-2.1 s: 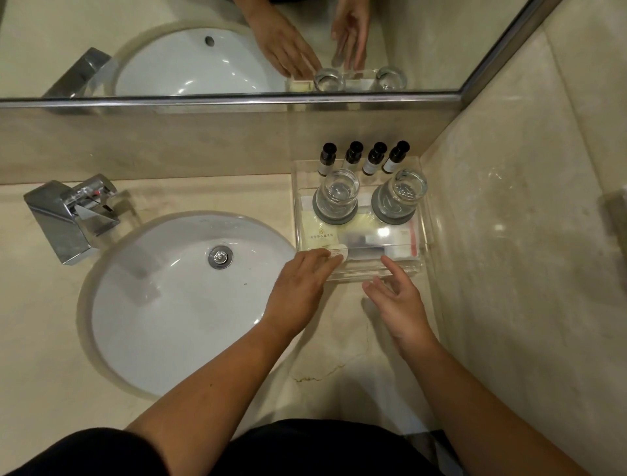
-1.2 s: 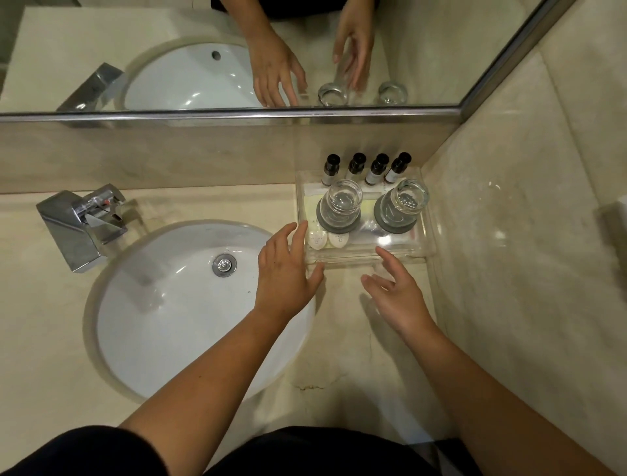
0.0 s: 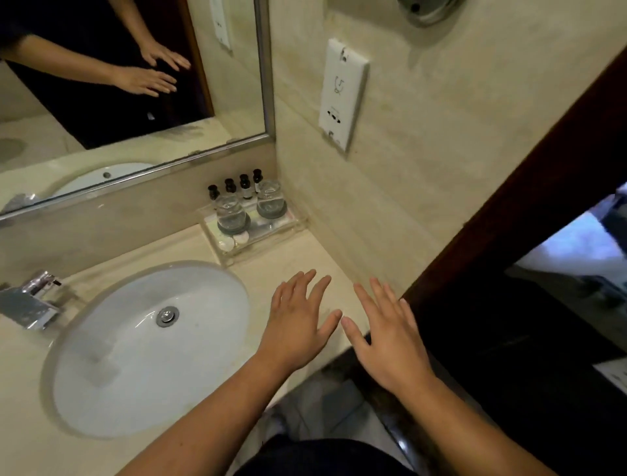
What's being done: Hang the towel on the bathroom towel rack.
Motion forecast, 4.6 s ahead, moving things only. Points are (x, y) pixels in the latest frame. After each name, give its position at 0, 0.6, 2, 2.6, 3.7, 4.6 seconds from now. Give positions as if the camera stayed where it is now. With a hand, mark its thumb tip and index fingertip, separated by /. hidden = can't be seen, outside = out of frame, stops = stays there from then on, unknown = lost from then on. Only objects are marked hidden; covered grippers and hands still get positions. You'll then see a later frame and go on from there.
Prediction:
white folded towel with flower emblem: hidden outside (593, 208) outside outside outside
left hand: (338, 309)/(326, 276) (581, 405)/(545, 347) (611, 245)/(583, 221) (623, 230)/(596, 210) outside outside
right hand: (346, 317)/(357, 281) (620, 434)/(616, 376) (602, 231)/(604, 214) (626, 208)/outside outside outside

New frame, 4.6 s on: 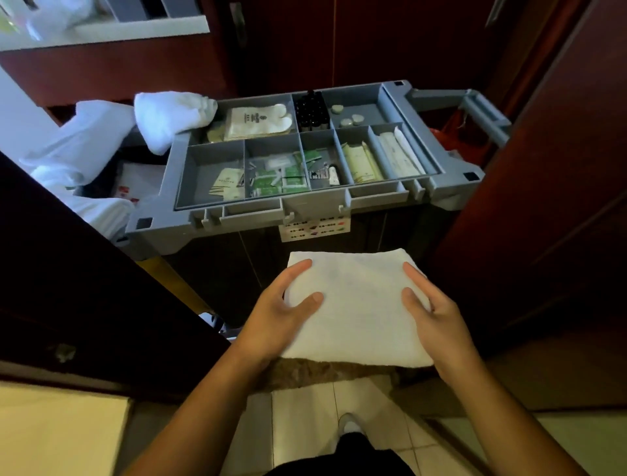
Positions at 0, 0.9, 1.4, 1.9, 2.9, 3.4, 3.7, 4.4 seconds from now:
white folded towel with flower emblem: (355, 308) outside hidden hidden hidden hidden hidden hidden
left hand: (320, 290)/(310, 257) outside/(522, 439) outside unknown
right hand: (407, 287)/(406, 262) outside unknown

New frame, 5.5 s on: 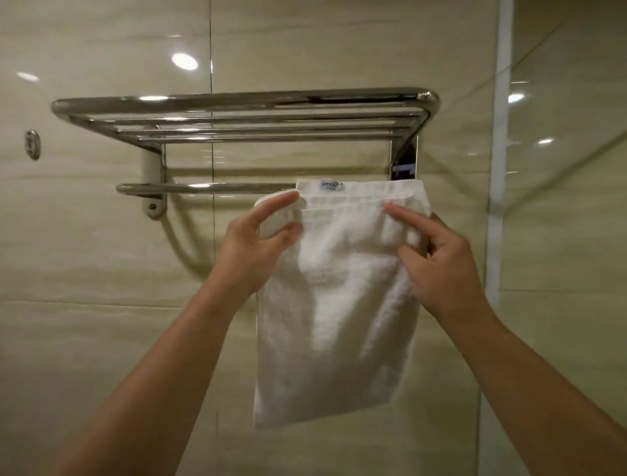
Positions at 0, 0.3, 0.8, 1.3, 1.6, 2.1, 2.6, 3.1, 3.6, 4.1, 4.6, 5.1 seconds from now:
white folded towel with flower emblem: (338, 296) (333, 258) (333, 251) (334, 260) (343, 254) (334, 246) (331, 249) (342, 231) (346, 222) (351, 227) (348, 225) (364, 223)
left hand: (301, 226)/(299, 192) (299, 177)/(298, 148) (302, 162)/(306, 151) (281, 151)/(286, 154) (264, 212)/(261, 202) (285, 216)/(287, 214) (286, 227)/(284, 237) (315, 284)/(317, 279) (296, 251)/(296, 242) (304, 239)/(299, 230) (292, 262)/(291, 250) (211, 319)/(201, 292)
right hand: (403, 249)/(389, 205) (390, 196)/(376, 158) (381, 160)/(379, 148) (355, 179)/(361, 171) (349, 162)/(358, 183) (353, 177)/(378, 154) (351, 282)/(359, 285) (371, 190)/(375, 184) (375, 251)/(380, 243) (382, 267)/(392, 259) (357, 302)/(360, 307) (234, 328)/(251, 304)

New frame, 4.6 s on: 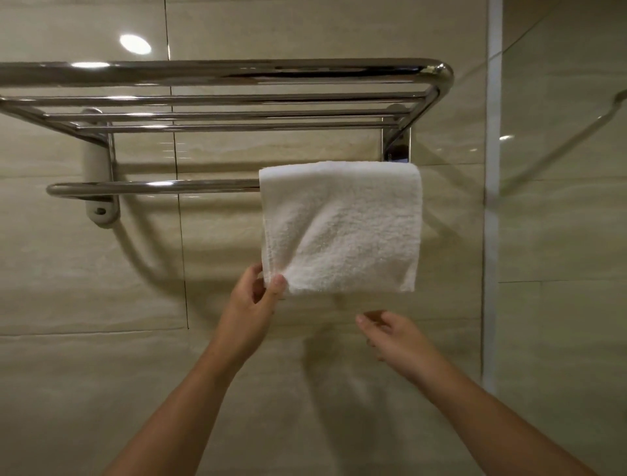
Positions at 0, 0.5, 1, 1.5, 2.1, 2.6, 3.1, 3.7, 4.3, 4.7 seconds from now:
white folded towel with flower emblem: (341, 228) (359, 224) hidden hidden hidden hidden hidden hidden hidden hidden
left hand: (280, 274)/(277, 260) (182, 354)/(167, 317) outside unknown
right hand: (357, 315)/(358, 320) (212, 359)/(230, 326) outside/(31, 472) unknown

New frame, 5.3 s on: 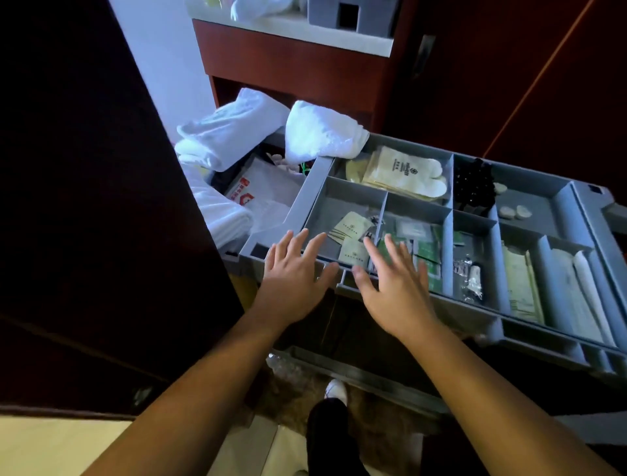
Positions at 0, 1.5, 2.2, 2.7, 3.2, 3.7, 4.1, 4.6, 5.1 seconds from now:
white folded hand towel: (322, 133) (325, 129) (330, 118) (390, 147) (464, 204) (543, 311) outside outside hidden
left hand: (336, 262)/(324, 230) (299, 134)/(302, 151) (291, 96)/(297, 109) (359, 118)/(349, 99) (428, 165)/(425, 156) (524, 247)/(548, 244) outside outside unknown
right hand: (356, 264)/(368, 233) (339, 125)/(361, 112) (365, 130)/(367, 96) (424, 152)/(431, 130) (519, 219)/(530, 193) (624, 370)/outside outside unknown

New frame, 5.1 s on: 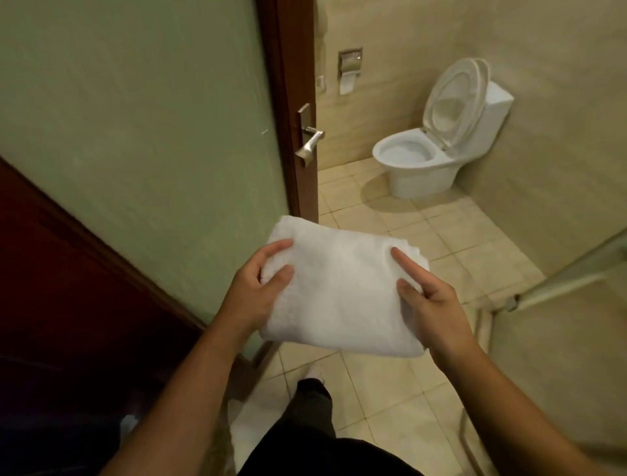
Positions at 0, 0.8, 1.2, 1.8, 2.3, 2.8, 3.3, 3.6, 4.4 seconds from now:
white folded hand towel: (345, 290) (402, 174) (413, 155) (475, 113) (487, 87) (488, 64) (500, 27) (521, 7) outside
left hand: (291, 266)/(293, 244) (368, 147)/(370, 135) (390, 125)/(391, 118) (456, 97)/(467, 83) (457, 92)/(482, 72) (471, 54)/(479, 45) (485, 7)/outside outside outside
right hand: (402, 278)/(395, 248) (445, 183)/(442, 161) (450, 175)/(445, 154) (496, 118)/(527, 98) (499, 98)/(510, 81) (510, 76)/(514, 67) (542, 4)/outside outside outside

